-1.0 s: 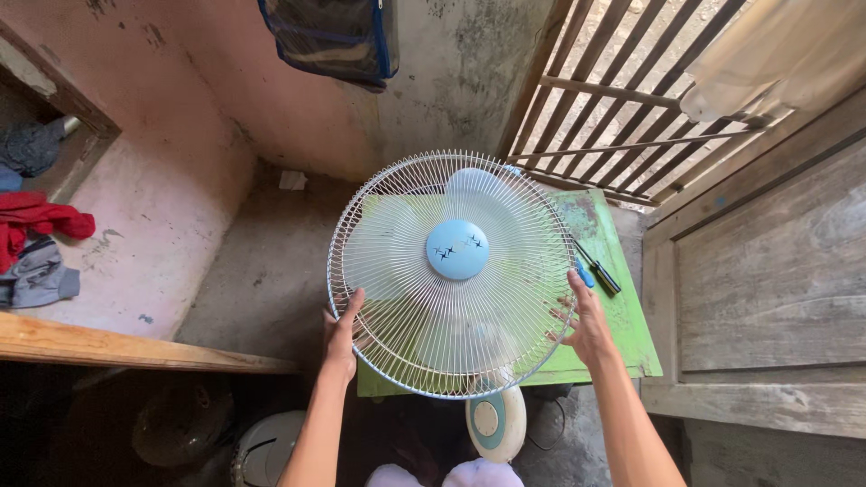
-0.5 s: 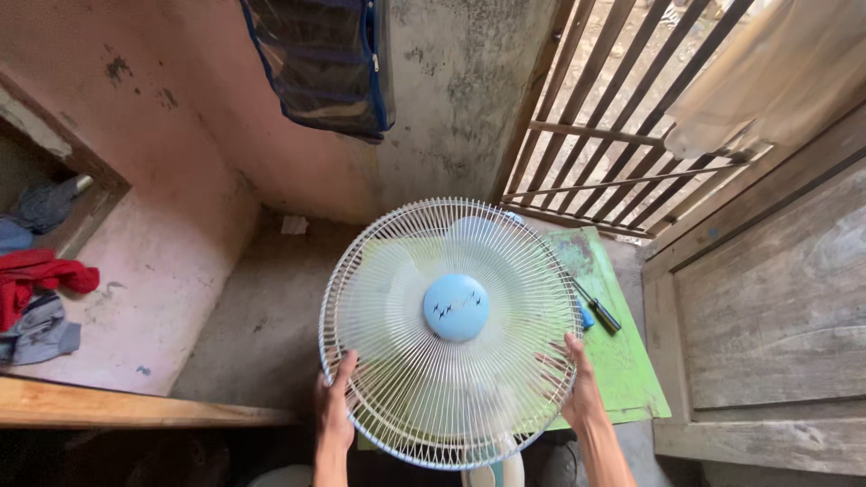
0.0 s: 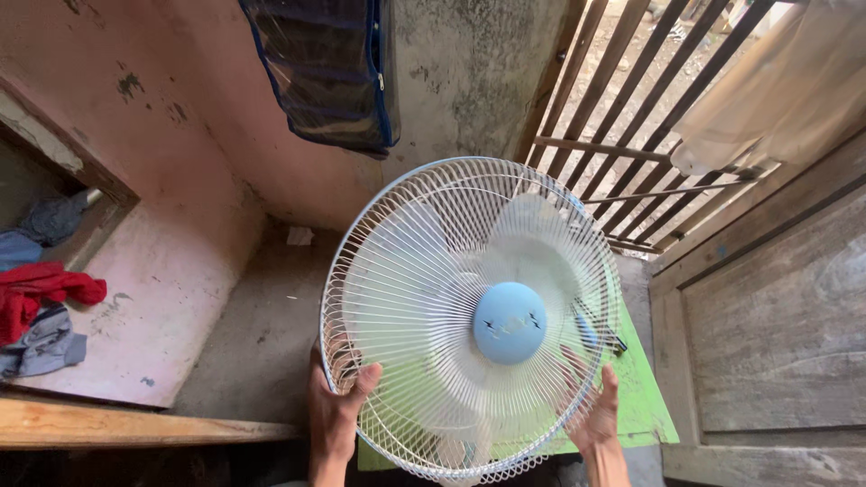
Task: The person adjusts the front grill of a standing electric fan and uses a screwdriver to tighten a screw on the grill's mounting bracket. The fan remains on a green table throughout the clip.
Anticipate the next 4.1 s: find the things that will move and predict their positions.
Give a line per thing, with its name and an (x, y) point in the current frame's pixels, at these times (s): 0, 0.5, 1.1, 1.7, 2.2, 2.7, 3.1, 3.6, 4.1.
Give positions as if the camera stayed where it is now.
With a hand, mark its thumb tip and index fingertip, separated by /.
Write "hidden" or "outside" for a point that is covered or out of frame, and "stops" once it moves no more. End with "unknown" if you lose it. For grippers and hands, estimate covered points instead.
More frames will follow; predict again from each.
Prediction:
white electric fan with wire grill and blue cap: (484, 322) (480, 342) (451, 353) (447, 353) (450, 350) (450, 352) (454, 351) (454, 339) (454, 339)
left hand: (373, 373)/(342, 330) (370, 360)/(362, 339) (342, 367)/(355, 365) (340, 384)/(357, 383) (348, 383)/(345, 390) (351, 379)/(320, 381) (434, 391)/(414, 344) (394, 357)/(380, 319) (425, 403)/(413, 352)
right hand: (612, 368)/(564, 352) (594, 392)/(560, 381) (571, 377)/(558, 379) (570, 363)/(556, 365) (575, 359)/(565, 362) (576, 367)/(588, 369) (451, 398)/(457, 358) (563, 401)/(588, 369) (550, 436)/(570, 401)

